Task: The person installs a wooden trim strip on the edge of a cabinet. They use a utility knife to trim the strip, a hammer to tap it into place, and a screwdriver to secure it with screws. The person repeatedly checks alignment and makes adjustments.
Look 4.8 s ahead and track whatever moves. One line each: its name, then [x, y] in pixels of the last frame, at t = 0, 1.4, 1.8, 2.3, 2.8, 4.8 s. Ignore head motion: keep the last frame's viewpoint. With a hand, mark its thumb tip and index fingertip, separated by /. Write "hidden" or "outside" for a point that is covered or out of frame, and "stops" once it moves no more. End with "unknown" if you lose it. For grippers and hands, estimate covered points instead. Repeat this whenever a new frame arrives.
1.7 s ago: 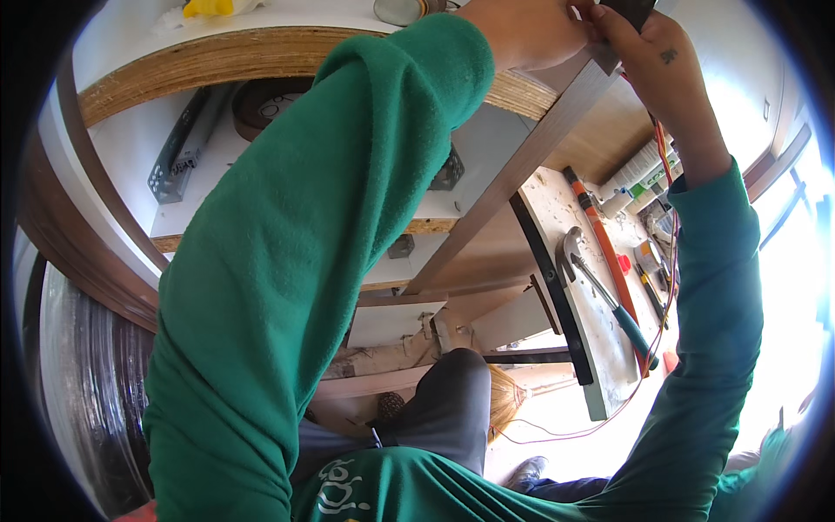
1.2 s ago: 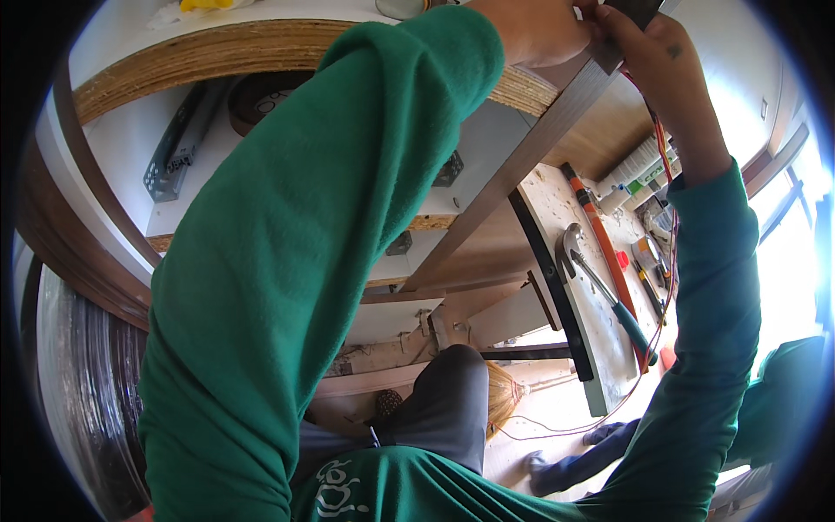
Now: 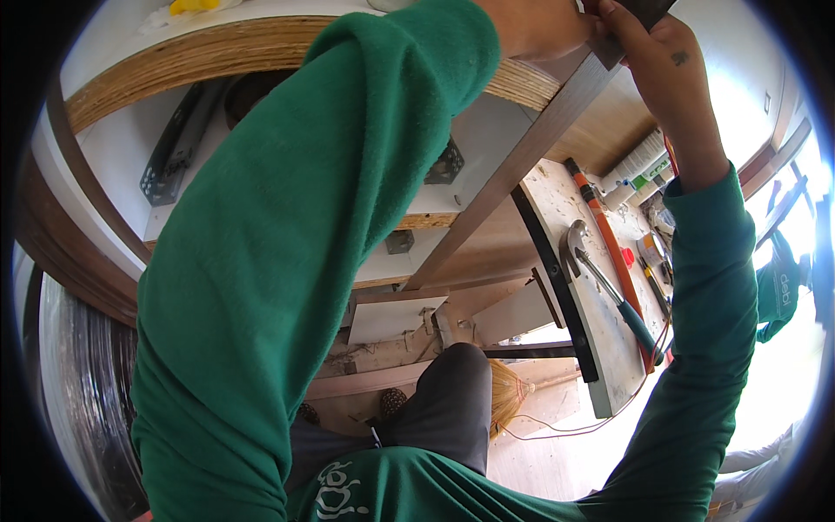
left hand: [599, 23]/[588, 18] [588, 27]/[575, 24] [580, 29]/[566, 25] [587, 33]/[574, 25] [579, 38]/[565, 33] [574, 39]/[565, 37]
right hand: [611, 1]/[608, 31] [607, 17]/[610, 50] [607, 24]/[613, 59] [600, 24]/[615, 71] [583, 30]/[598, 56] [586, 32]/[597, 67]

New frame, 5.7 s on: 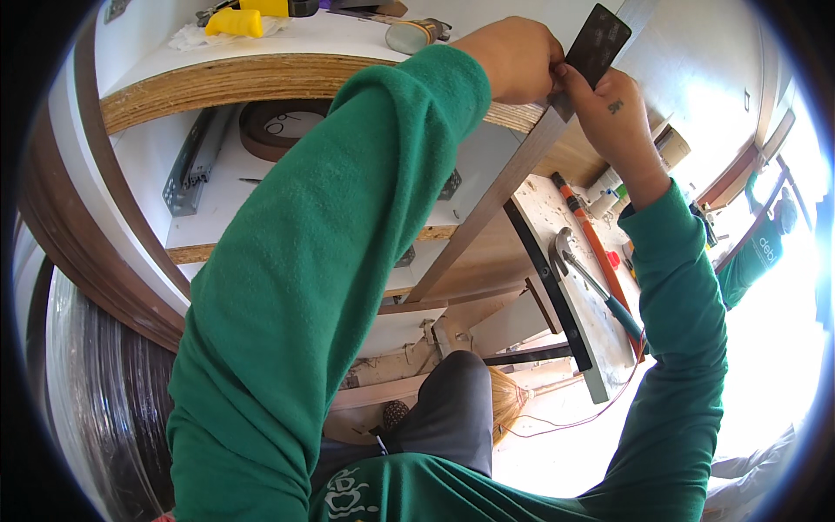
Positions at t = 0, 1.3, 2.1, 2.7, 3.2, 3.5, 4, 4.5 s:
dark metal scraper blade (MaxSell): [592, 55] [740, 227] [737, 239] [717, 229] [605, 311] [536, 348] [449, 383] [445, 338]
left hand: [556, 82]/[546, 73] [510, 168]/[493, 157] [517, 124]/[519, 88] [559, 142]/[537, 91] [507, 292]/[475, 303] [256, 402]/[238, 386] [291, 434]/[263, 401] [301, 430]/[310, 438]
right hand: [561, 71]/[572, 100] [711, 218]/[694, 215] [718, 235]/[701, 226] [713, 220]/[703, 213] [664, 384]/[663, 327] [580, 468]/[561, 445] [437, 387]/[440, 384] [436, 353]/[445, 352]

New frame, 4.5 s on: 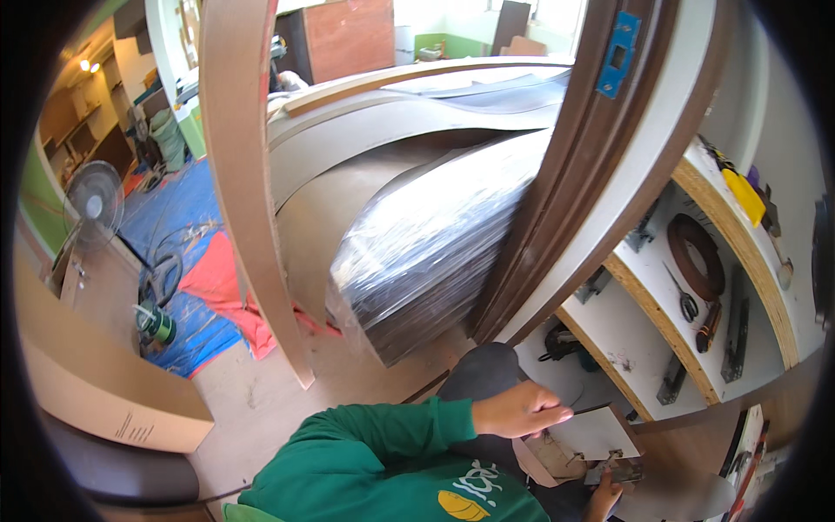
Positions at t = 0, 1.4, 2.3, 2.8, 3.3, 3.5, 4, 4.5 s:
dark metal scraper blade (MaxSell): [616, 471] hidden [593, 479] stops
left hand: [569, 416]/[550, 427] [637, 501]/outside [516, 355]/[525, 335] [512, 362]/[508, 344] [563, 353]/[563, 345] [651, 281]/[651, 274] [715, 191]/[713, 184] [712, 176]/[709, 164]
right hand: [603, 473]/[602, 480] [588, 478]/[589, 478] [582, 475]/[574, 496] stops

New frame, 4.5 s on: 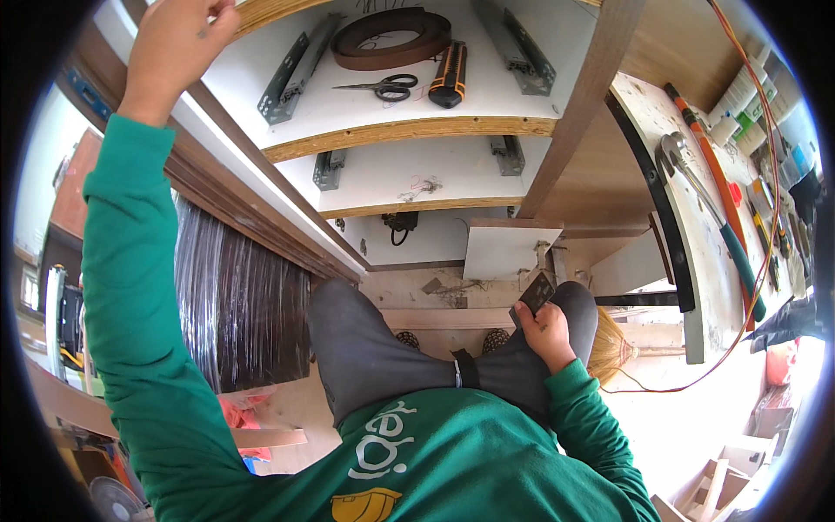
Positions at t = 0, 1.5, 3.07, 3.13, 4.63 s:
dark metal scraper blade (MaxSell): [532, 298] [513, 286] [509, 283] [508, 284] [527, 298]
left hand: [226, 8]/[222, 2] [207, 31]/[207, 30] [202, 23]/[201, 22] [203, 22]/[202, 21] [432, 267]/[422, 276]
right hand: [516, 307]/[534, 326] [505, 305]/[512, 314] [503, 305]/[508, 306] [503, 306]/[509, 307] [513, 308]/[529, 324]

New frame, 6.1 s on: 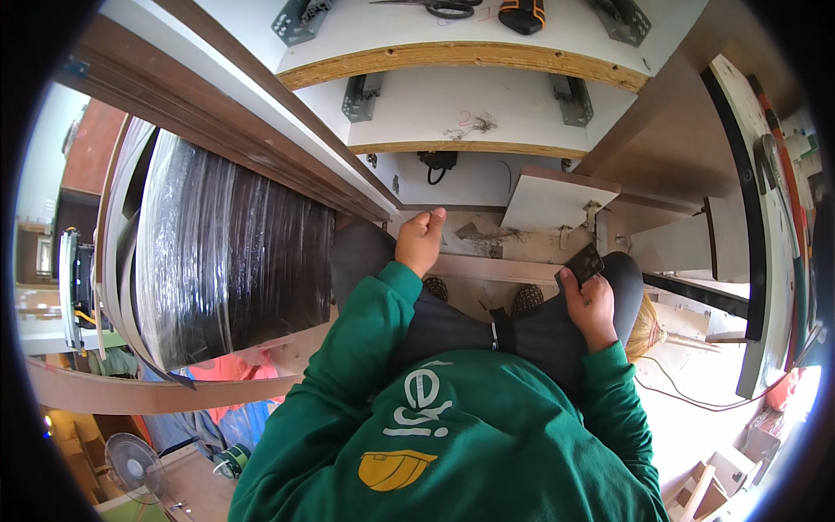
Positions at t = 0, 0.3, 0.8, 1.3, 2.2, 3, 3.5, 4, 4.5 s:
dark metal scraper blade (MaxSell): [581, 268] [579, 266] [578, 267] [572, 264] [581, 265] [549, 263] [557, 273] [550, 266] [553, 265]
left hand: [440, 209]/[431, 232] [452, 198]/[445, 189] [467, 158]/[490, 139] [554, 190]/[567, 172] [627, 161]/[605, 155] [470, 263]/[476, 249] [444, 202]/[444, 187] outside [261, 53]/[265, 42]
right hand: [562, 273]/[578, 297] [562, 271]/[577, 295] [562, 272]/[575, 297] [558, 272]/[570, 294] [563, 272]/[574, 298] [532, 271]/[547, 295] [539, 276]/[550, 292] [532, 274]/[554, 293] [538, 268]/[548, 286]

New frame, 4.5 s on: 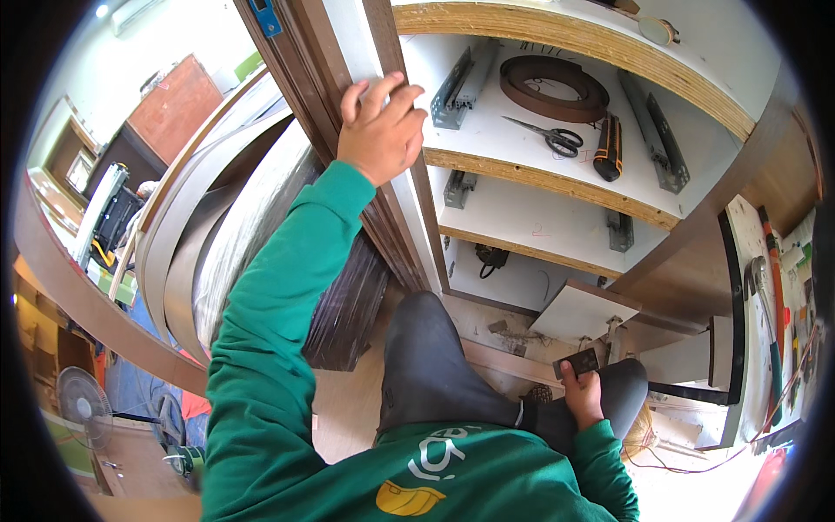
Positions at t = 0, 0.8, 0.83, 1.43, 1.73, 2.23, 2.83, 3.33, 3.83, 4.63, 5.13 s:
dark metal scraper blade (MaxSell): [575, 364] [580, 365] [580, 365] [584, 371] [570, 372] [554, 349] [590, 326] [545, 285] [516, 276] [453, 133] [473, 125]
left hand: [417, 121]/[424, 114] [400, 137]/[419, 122] [398, 133]/[417, 117] [390, 120]/[413, 99] [376, 63]/[407, 45] [389, 83]/[410, 70] [430, 144]/[446, 128] [495, 266]/[503, 258] [493, 242]/[513, 244] [418, 142]/[405, 116] [414, 93]/[378, 63]
right hand: [563, 364]/[567, 381] [567, 363]/[565, 369] [567, 363]/[565, 364] [571, 372]/[576, 349] [559, 382]/[559, 347] [600, 388]/[541, 317] [661, 362]/[568, 292] [549, 312]/[574, 231] [514, 301]/[507, 259] [446, 157]/[452, 130] [465, 144]/[469, 119]

